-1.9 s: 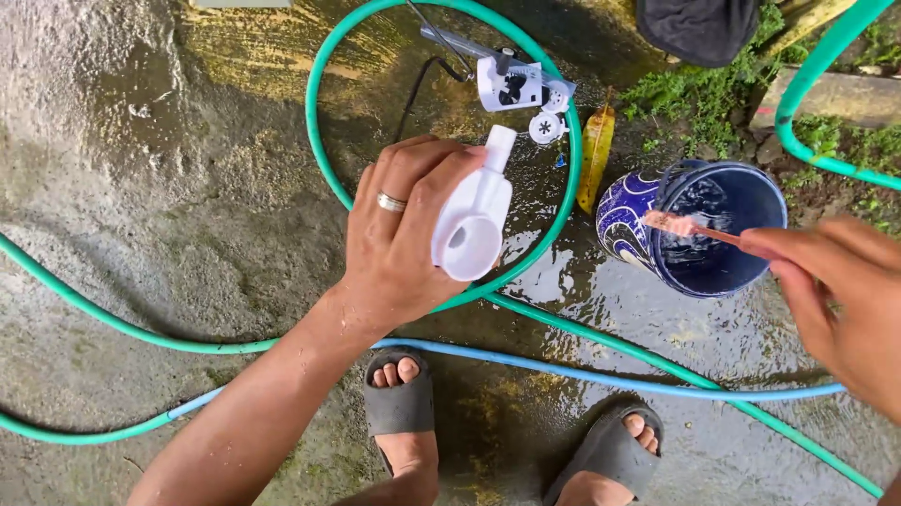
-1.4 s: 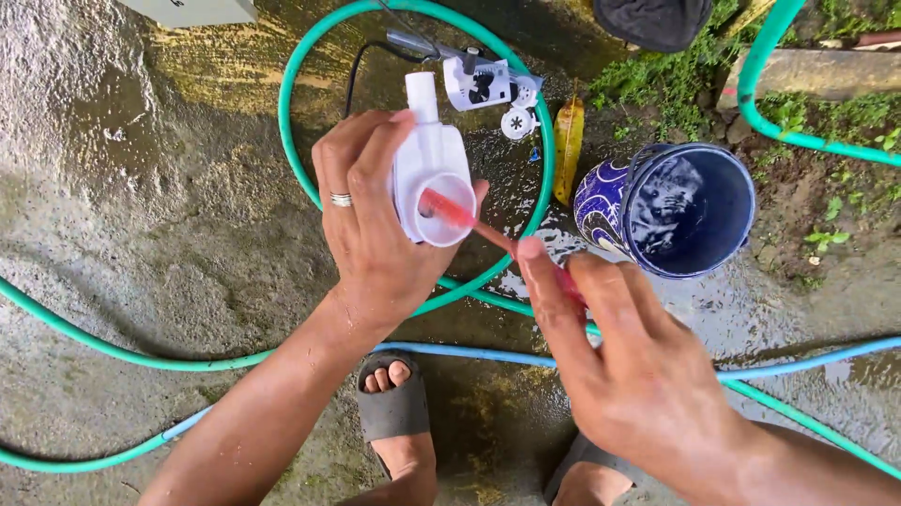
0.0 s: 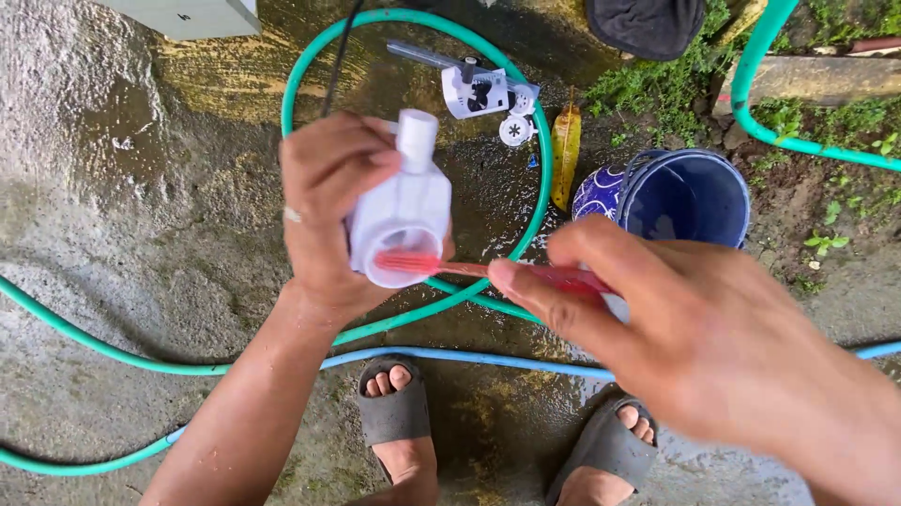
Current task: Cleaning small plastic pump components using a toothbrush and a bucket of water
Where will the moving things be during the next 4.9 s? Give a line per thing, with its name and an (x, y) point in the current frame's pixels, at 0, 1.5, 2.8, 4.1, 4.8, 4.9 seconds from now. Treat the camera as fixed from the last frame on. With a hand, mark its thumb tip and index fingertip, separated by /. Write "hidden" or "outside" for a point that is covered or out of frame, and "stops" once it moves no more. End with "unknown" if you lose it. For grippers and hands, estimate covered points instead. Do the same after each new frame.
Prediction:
white plastic pump body with black cord: (398, 214) (344, 183) (416, 172) (442, 170) (459, 173) (452, 172)
red toothbrush: (486, 271) (440, 283) (484, 233) (494, 250) (488, 235) (485, 225)
left hand: (443, 189)/(398, 156) (439, 192)/(277, 148) (426, 138)/(431, 127) (440, 136)/(443, 118) (483, 210)/(458, 132) (448, 128)/(447, 126)
right hand: (535, 317)/(551, 276) (531, 337)/(465, 295) (490, 232)/(488, 266) (552, 309)/(443, 248) (538, 278)/(534, 218) (496, 258)/(520, 272)

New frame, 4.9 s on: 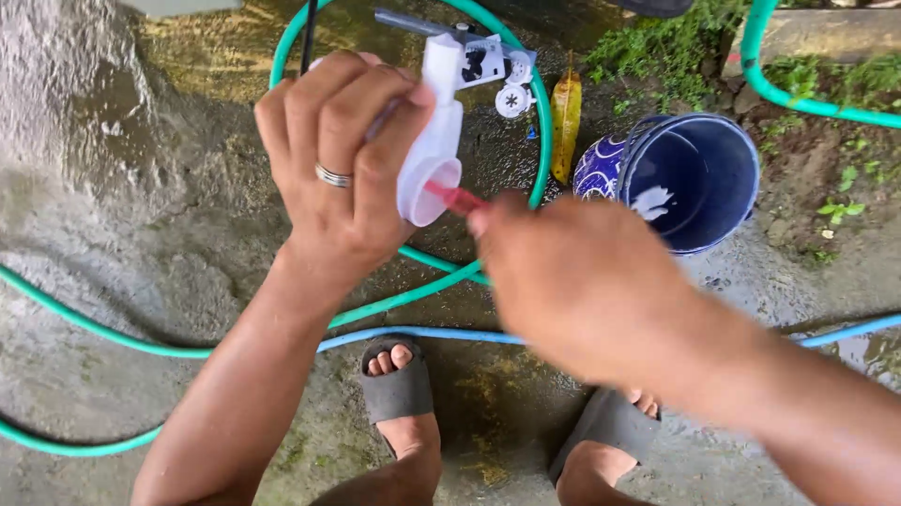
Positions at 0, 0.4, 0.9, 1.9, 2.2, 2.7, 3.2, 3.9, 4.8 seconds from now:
white plastic pump body with black cord: (427, 148) (383, 160) (379, 143) (424, 202) (378, 164) (415, 152) (329, 74) (315, 85) (330, 68)
red toothbrush: (470, 204) (507, 238) (485, 210) (500, 253) (458, 185) (447, 196) (429, 137) (433, 162) (434, 136)
left hand: (420, 102)/(417, 99) (394, 116)/(382, 120) (397, 118)/(371, 98) (463, 257)/(446, 133) (411, 216)/(401, 90) (441, 179)/(388, 64) (402, 91)/outside (395, 96)/outside (408, 85)/outside
right hand: (482, 238)/(508, 251) (567, 261)/(564, 234) (534, 233)/(507, 189) (630, 246)/(518, 230) (550, 169)/(506, 159) (470, 201)/(510, 199) (466, 179)/(443, 174) (480, 192)/(445, 215) (486, 177)/(478, 141)

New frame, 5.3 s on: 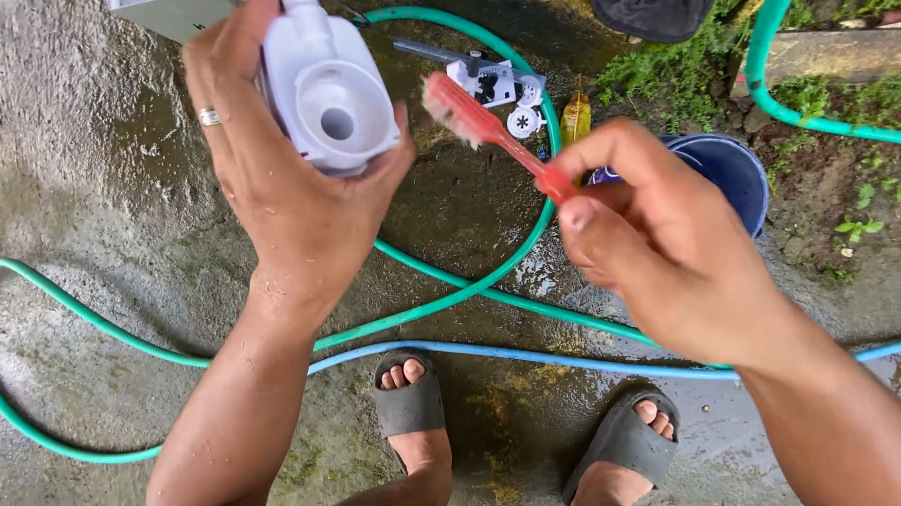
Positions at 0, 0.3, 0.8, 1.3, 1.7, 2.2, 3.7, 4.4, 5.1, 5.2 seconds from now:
white plastic pump body with black cord: (324, 91) (338, 145) (311, 184) (301, 212) (237, 206) (287, 175) (695, 261) hidden hidden hidden
red toothbrush: (532, 164) (505, 185) (435, 269) (433, 287) (435, 326) (412, 257) (617, 332) (622, 330) (626, 337) (622, 338)
left hand: (392, 94)/(259, 6) (412, 156)/(296, 55) (402, 189)/(252, 132) (400, 233)/(229, 189) (373, 218)/(163, 252) (360, 155)/(213, 138) (661, 254)/(703, 210) (636, 195)/(617, 200) (616, 231)/(606, 222) (626, 229)/(625, 219)
right hand: (569, 208)/(557, 202) (584, 206)/(550, 170) (514, 296)/(484, 259) (468, 304)/(474, 261) (485, 316)/(496, 331) (501, 317)/(452, 239) (637, 342)/(634, 338) (641, 337)/(632, 338) (644, 349)/(644, 350) (642, 349)/(642, 353)

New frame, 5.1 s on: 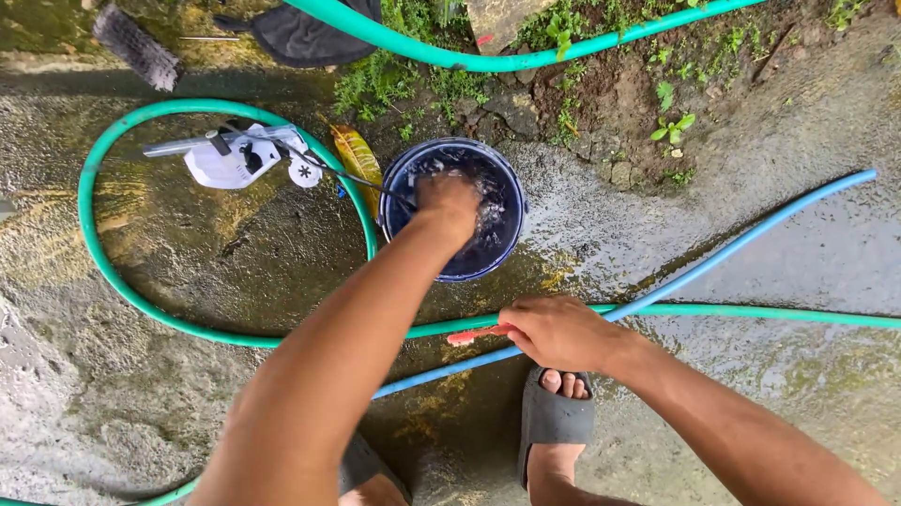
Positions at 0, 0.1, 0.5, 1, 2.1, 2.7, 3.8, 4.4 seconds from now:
white plastic pump body with black cord: hidden hidden (428, 287) (234, 418) (279, 459) (173, 402) (123, 408) (177, 355)
red toothbrush: (491, 330) (491, 331) (490, 336) (460, 344) (320, 373) (252, 388) (268, 322) (237, 315)
left hand: (465, 219)/(456, 212) (466, 218)/(467, 205) (454, 312)/(444, 226) (235, 412)/(253, 391) outside (217, 407)/(125, 405) (171, 406)/(75, 427) (95, 362)/(152, 314)
right hand: (509, 337)/(513, 335) (510, 336)/(515, 337) (508, 338)/(511, 338) (479, 349)/(472, 344) (319, 482)/(312, 386) (288, 406)/(238, 345) (297, 347)/(286, 320) (270, 332)/(269, 314)

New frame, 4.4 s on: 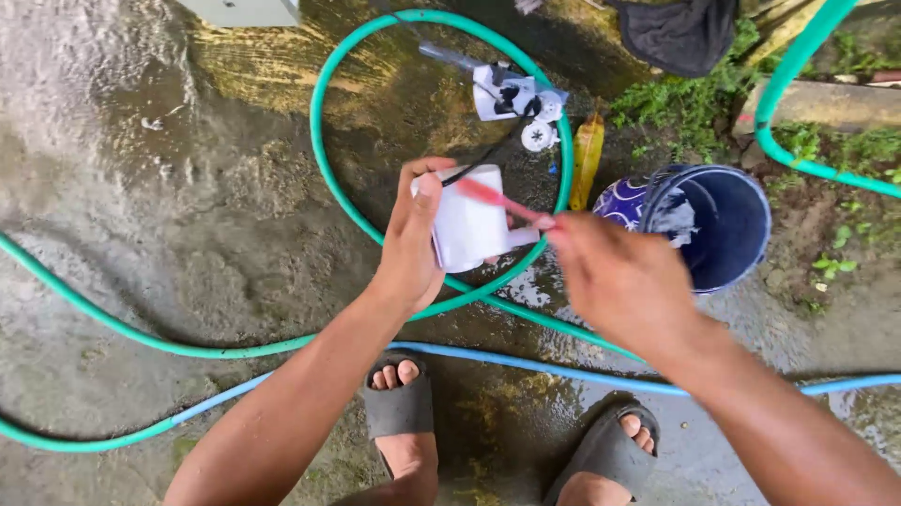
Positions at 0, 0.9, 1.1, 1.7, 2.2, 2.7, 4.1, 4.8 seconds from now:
white plastic pump body with black cord: (469, 218) (444, 237) (447, 228) (489, 235) (446, 176) (445, 188) (464, 186) (453, 165)
red toothbrush: (529, 214) (570, 245) (578, 243) (550, 296) (545, 243) (556, 210) (724, 168) (541, 234)
left hand: (429, 184)/(451, 174) (390, 176)/(478, 187) (378, 181)/(472, 172) (478, 179)/(518, 202) (395, 149)/(447, 142) (392, 160)/(409, 175) (416, 150)/(450, 152) (399, 143)/(457, 136)
right hand: (557, 242)/(558, 228) (613, 268)/(581, 257) (596, 286)/(571, 260) (584, 269)/(537, 256) (592, 277)/(580, 243) (600, 238)/(585, 211) (771, 191)/(767, 158) (595, 253)/(576, 223)

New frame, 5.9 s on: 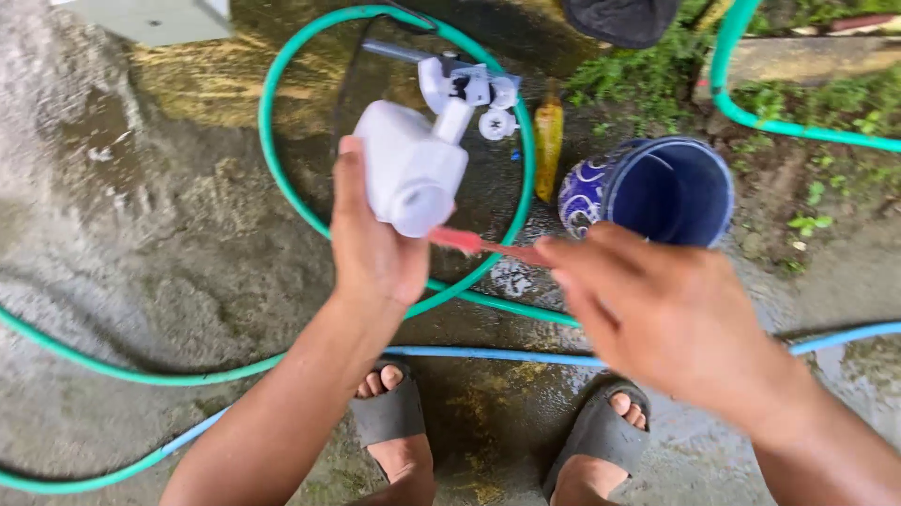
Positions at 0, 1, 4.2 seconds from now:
red toothbrush: (514, 252) (540, 289) hidden
left hand: (346, 146)/(393, 129) (376, 160)/(409, 162) unknown
right hand: (562, 278)/(544, 248) (580, 184)/(551, 210) outside

